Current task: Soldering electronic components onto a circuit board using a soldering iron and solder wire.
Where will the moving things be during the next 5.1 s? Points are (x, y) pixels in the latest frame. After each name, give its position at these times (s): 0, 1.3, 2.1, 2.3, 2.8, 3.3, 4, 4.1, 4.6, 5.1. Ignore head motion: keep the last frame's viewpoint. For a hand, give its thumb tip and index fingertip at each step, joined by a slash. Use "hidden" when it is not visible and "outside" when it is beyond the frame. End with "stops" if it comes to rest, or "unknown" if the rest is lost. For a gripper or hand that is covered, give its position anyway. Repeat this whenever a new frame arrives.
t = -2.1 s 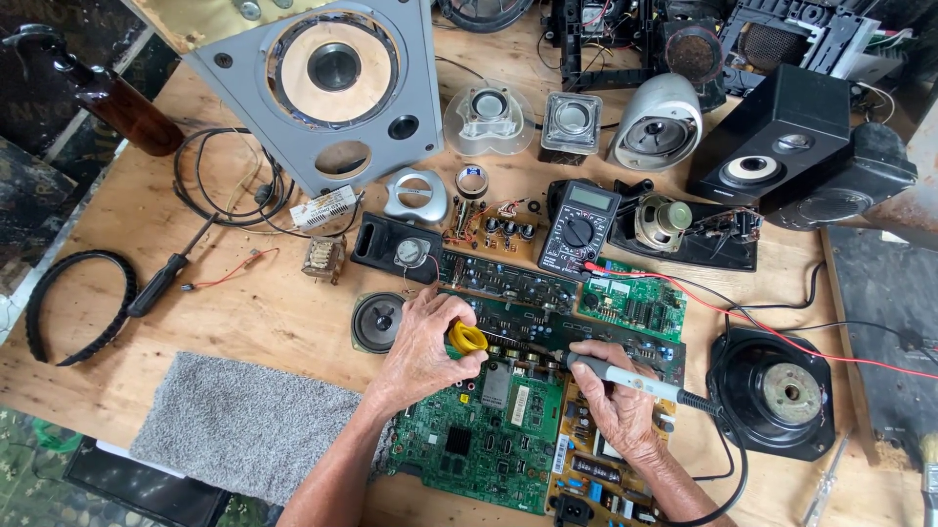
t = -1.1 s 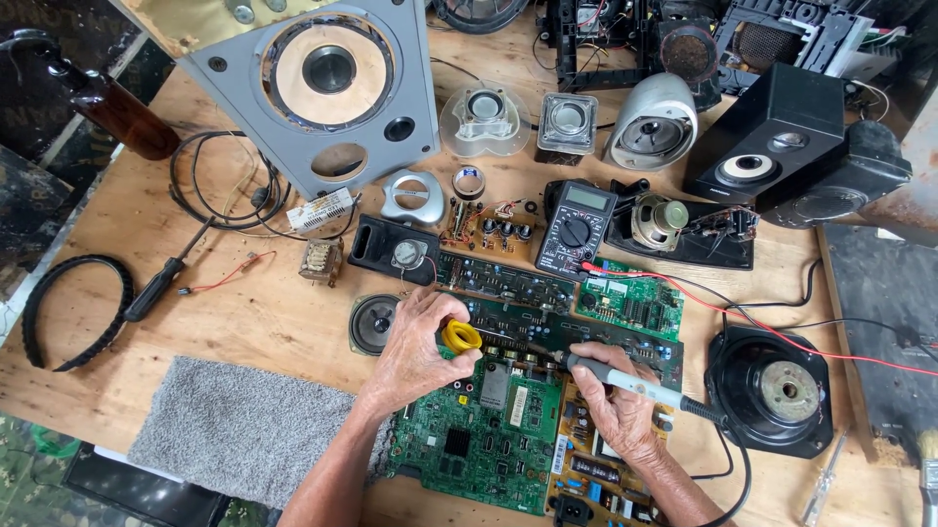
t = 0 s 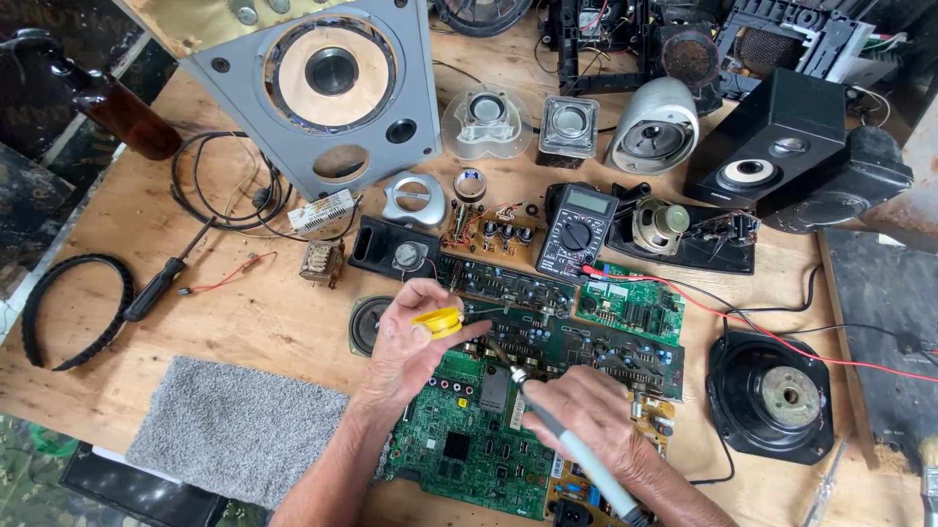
yellow solder wire spool: (438, 322) (468, 353) (448, 336) (440, 330) (433, 311) (438, 310) (435, 304) stops
grey soldering iron: (564, 436) (542, 443) (524, 447) (530, 443) (542, 436) (517, 430) (522, 431) (521, 428) (533, 431) (558, 424)
left hand: (432, 330)/(440, 296) (458, 361)/(474, 330) (441, 342)/(454, 317) (431, 340)/(446, 312) (417, 314)/(430, 297) (425, 310)/(439, 298) (422, 304)/(433, 292) (421, 305)/(431, 291) (414, 299)/(424, 286) (434, 318)/(427, 291)
right hand: (526, 403)/(531, 381) (500, 429)/(490, 386) (491, 425)/(496, 399) (499, 424)/(502, 393) (511, 414)/(512, 382) (482, 408)/(483, 380) (487, 412)/(488, 380) (488, 408)/(490, 379) (500, 411)/(500, 381) (524, 399)/(523, 377)

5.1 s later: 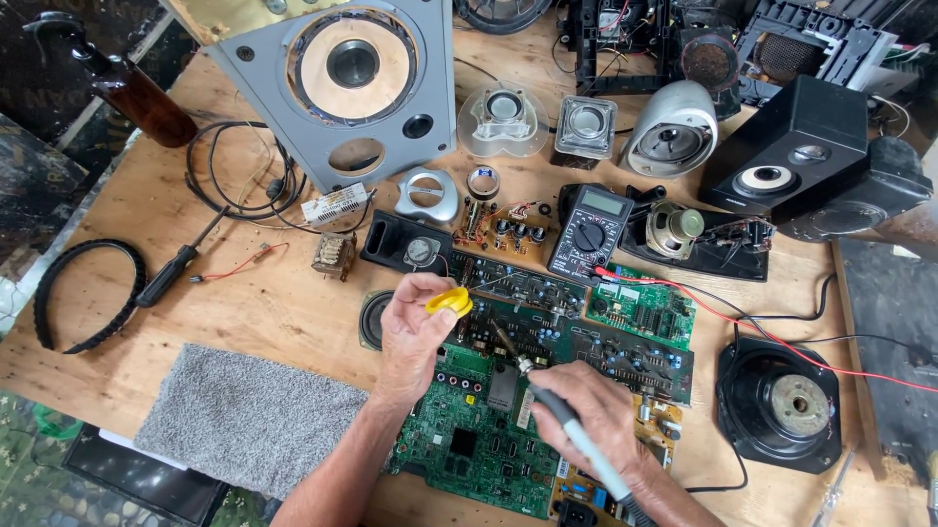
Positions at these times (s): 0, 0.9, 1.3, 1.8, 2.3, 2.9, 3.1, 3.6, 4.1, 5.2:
yellow solder wire spool: (448, 303) (493, 341) (483, 334) (477, 334) stops
grey soldering iron: (572, 426) (677, 371) (643, 350) (626, 347) (619, 347) stops
left hand: (453, 314)/(446, 286) (504, 359)/(497, 331) (488, 351)/(488, 324) (480, 350)/(480, 322) stops
right hand: (538, 399)/(538, 377) (637, 360)/(632, 342) (603, 343)/(599, 331) (586, 340)/(584, 326) (583, 340)/(580, 326) (579, 341)/(578, 325) stops

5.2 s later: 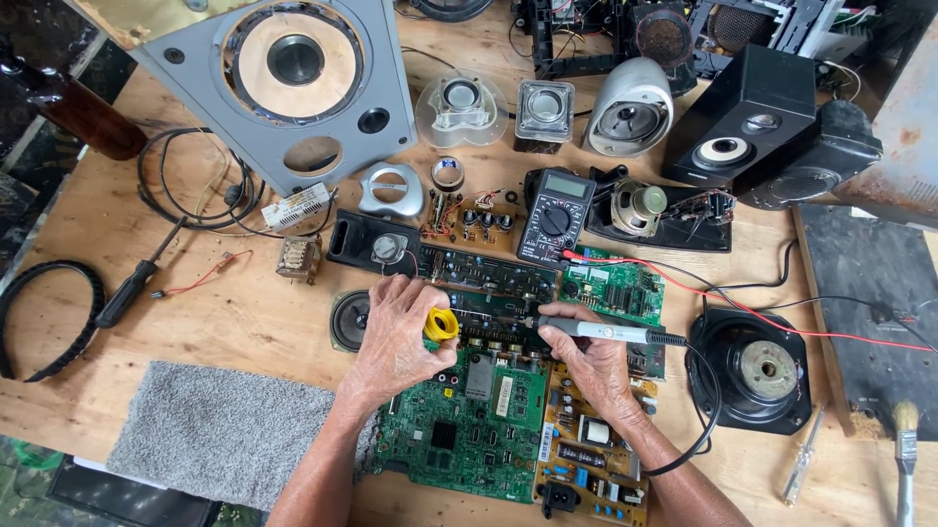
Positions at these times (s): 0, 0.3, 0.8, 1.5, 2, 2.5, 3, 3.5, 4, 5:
yellow solder wire spool: (440, 325) (440, 326) (440, 327) (440, 328) (438, 324) (482, 387) stops
grey soldering iron: (582, 328) (581, 328) (582, 330) (580, 331) (604, 340) (640, 400) (626, 399) stops
left hand: (445, 342)/(441, 313) (444, 342)/(441, 312) (444, 342)/(442, 314) (444, 344)/(442, 314) (442, 343)/(442, 313) (482, 401)/(489, 373) (482, 399)/(489, 372) (488, 399)/(494, 374) (481, 399)/(493, 374) (479, 401)/(488, 374)
right hand: (541, 326)/(541, 311) (543, 326)/(542, 311) (544, 326)/(543, 310) (542, 329)/(540, 314) (562, 331)/(557, 312) (602, 397)/(603, 375) (590, 397)/(590, 378) (590, 400)/(591, 381) (580, 399)/(583, 381) (581, 399)/(585, 382)

